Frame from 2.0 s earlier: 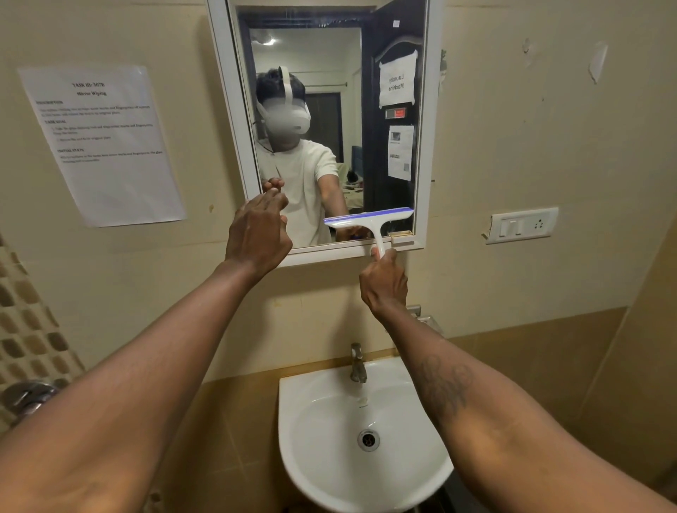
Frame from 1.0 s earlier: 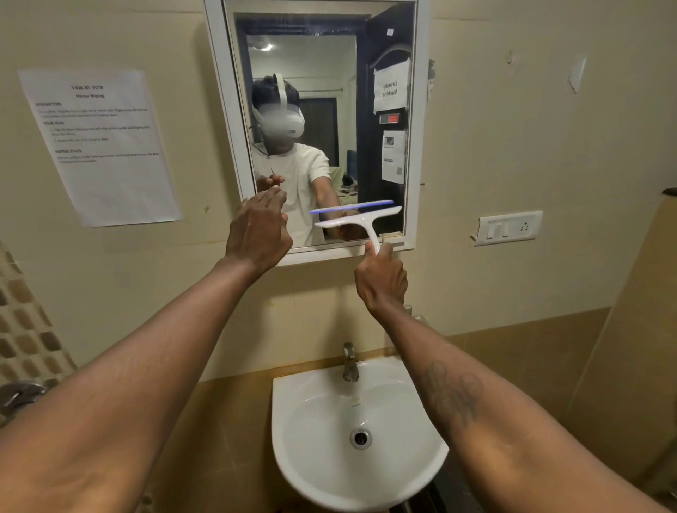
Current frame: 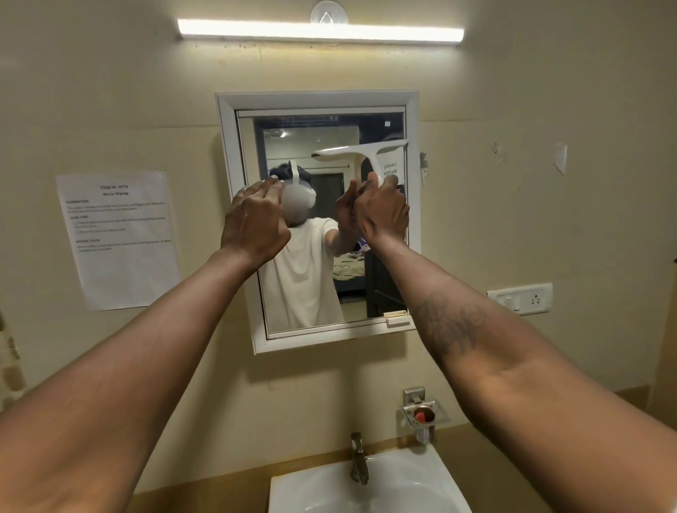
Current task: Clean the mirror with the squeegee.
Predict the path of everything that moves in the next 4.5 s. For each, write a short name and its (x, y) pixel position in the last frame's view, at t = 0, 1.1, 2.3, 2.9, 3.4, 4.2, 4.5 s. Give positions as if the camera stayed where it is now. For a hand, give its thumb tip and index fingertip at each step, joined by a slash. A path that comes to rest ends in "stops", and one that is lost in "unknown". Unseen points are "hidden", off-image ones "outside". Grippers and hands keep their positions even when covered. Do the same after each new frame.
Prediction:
white squeegee with blue blade: (369, 153) (363, 129) (368, 206) (369, 240) (371, 271) (373, 304) (374, 314)
left hand: (283, 210)/(280, 187) (272, 200)/(265, 178) (273, 230)/(273, 207) (274, 247)/(276, 221) (274, 260)/(276, 233) (279, 290)/(280, 265) (279, 298)/(283, 275)
right hand: (376, 174)/(382, 185) (366, 153)/(365, 170) (367, 227)/(367, 247) (370, 263)/(371, 278) (373, 295)/(374, 310) (375, 327)/(374, 343) (376, 337)/(375, 353)

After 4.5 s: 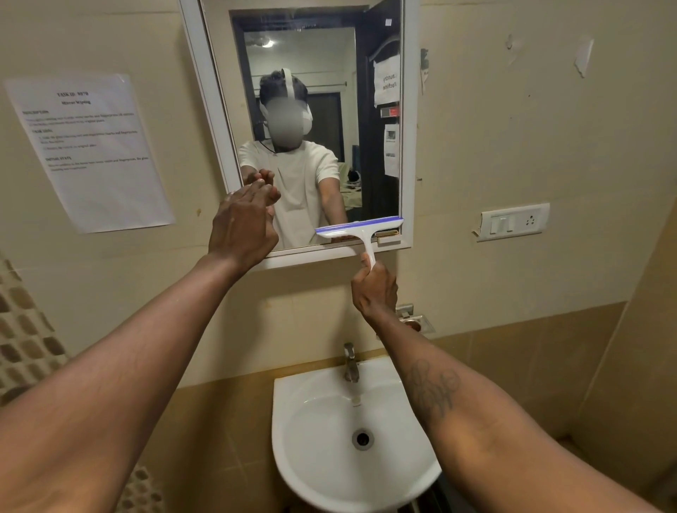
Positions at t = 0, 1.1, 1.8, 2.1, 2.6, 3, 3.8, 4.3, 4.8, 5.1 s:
white squeegee with blue blade: (364, 234) (319, 151) outside (282, 4) (281, 70) (287, 39) (309, 49) (294, 147) (270, 13) (266, 2)
left hand: (265, 215)/(268, 192) (237, 176)/(240, 149) (196, 76)/(190, 35) (192, 82)/(187, 40) (203, 94)/(196, 57) (191, 74)/(185, 34) (205, 93)/(198, 58) (201, 111)/(198, 76) (172, 93)/(165, 53) (162, 90)/(157, 50)
right hand: (366, 256)/(365, 271) (325, 180)/(331, 187) (287, 39)/(295, 55) (284, 49)/(292, 63) (279, 110)/(291, 126) (293, 70)/(298, 89) (311, 87)/(317, 105) (294, 177)/(312, 176) (273, 50)/(280, 65) (273, 43)/(281, 56)

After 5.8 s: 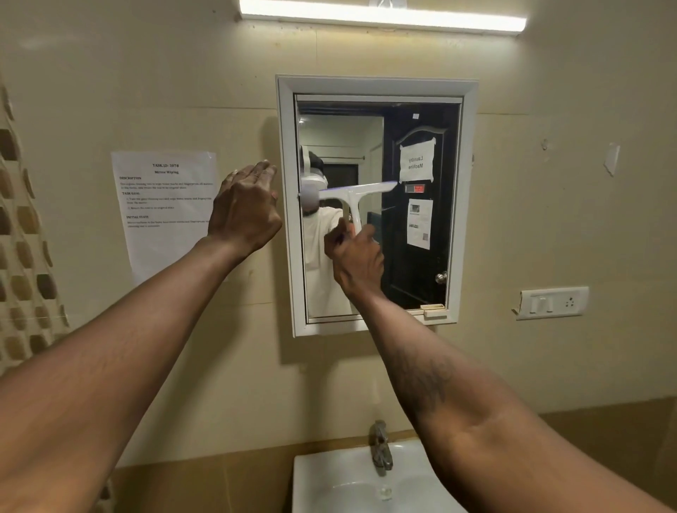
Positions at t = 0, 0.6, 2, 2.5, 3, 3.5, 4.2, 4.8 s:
white squeegee with blue blade: (351, 197) (356, 273) (378, 221) (361, 277) (369, 324) (352, 223) (355, 114) (351, 124)
left hand: (268, 197)/(268, 167) (268, 212)/(270, 183) (280, 217)/(280, 190) (263, 237)/(266, 211) (272, 252)/(275, 225) (285, 218)/(285, 188) (267, 164)/(266, 132) (265, 173)/(265, 141)
right hand: (345, 227)/(356, 236) (358, 297)/(362, 307) (368, 247)/(374, 258) (361, 305)/(365, 316) (371, 350)/(373, 364) (357, 248)/(361, 258) (357, 142)/(360, 151) (350, 158)/(355, 169)

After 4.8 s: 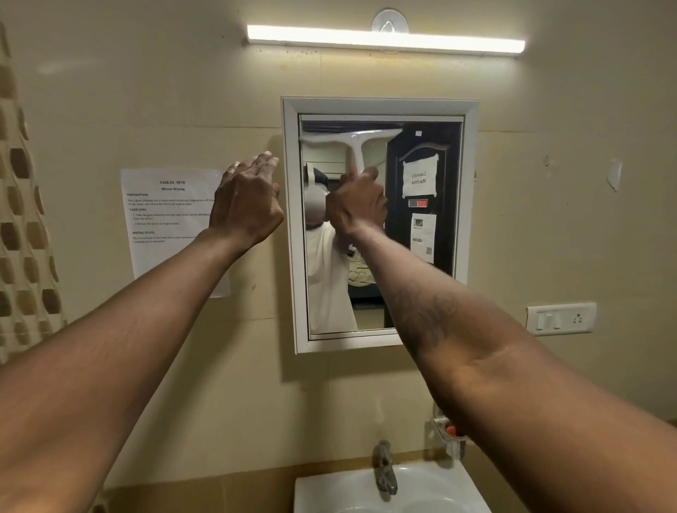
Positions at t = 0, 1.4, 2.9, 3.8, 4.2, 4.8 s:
white squeegee with blue blade: (354, 143) (353, 158) (357, 343) (386, 198) (382, 213) (378, 342)
left hand: (270, 190)/(270, 159) (268, 195)/(267, 164) (286, 281)/(288, 255) (311, 232)/(309, 204) (307, 232)/(305, 209) (300, 277)/(303, 252)
right hand: (353, 176)/(359, 186) (351, 187)/(355, 199) (355, 370)/(360, 383) (387, 219)/(391, 231) (381, 242)/(385, 255) (378, 366)/(380, 379)

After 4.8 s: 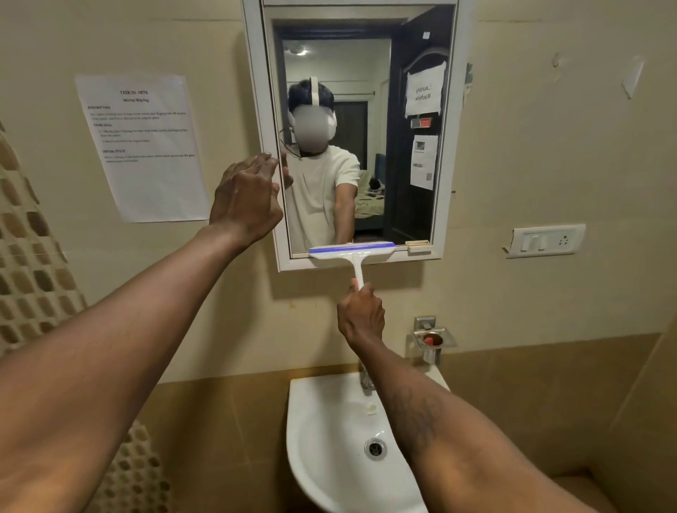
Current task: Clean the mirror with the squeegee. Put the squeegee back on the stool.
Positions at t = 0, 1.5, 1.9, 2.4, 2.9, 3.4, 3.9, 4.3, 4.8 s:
white squeegee with blue blade: (355, 258) (406, 75) (401, 119) (394, 179) (395, 229) (397, 253) (392, 279) (400, 315) (415, 350)
left hand: (269, 190)/(272, 164) (328, 125)/(325, 96) (326, 138)/(324, 112) (324, 158)/(325, 133) (328, 193)/(329, 166) (323, 219)/(327, 201) (338, 251)/(339, 225) (334, 302)/(333, 276) (368, 341)/(366, 317)
right hand: (354, 280)/(357, 293) (409, 100)/(409, 119) (401, 144)/(403, 164) (393, 206)/(394, 222) (393, 252)/(397, 263) (398, 272)/(399, 288) (398, 297)/(401, 313) (407, 333)/(412, 344) (424, 371)/(430, 376)

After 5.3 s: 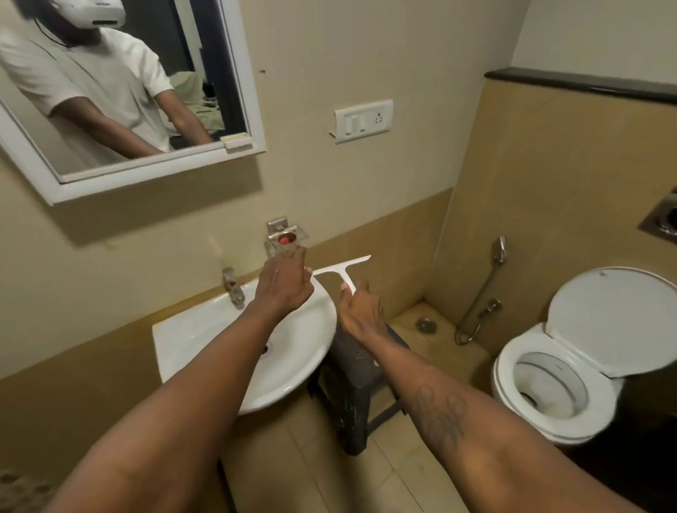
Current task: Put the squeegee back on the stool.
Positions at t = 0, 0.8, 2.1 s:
white squeegee with blue blade: (342, 270) (387, 299) (356, 324)
left hand: (306, 272)/(304, 257) (376, 310)/(367, 300) (350, 341)/(340, 331)
right hand: (345, 283)/(354, 291) (395, 310)/(400, 308) (361, 336)/(367, 338)

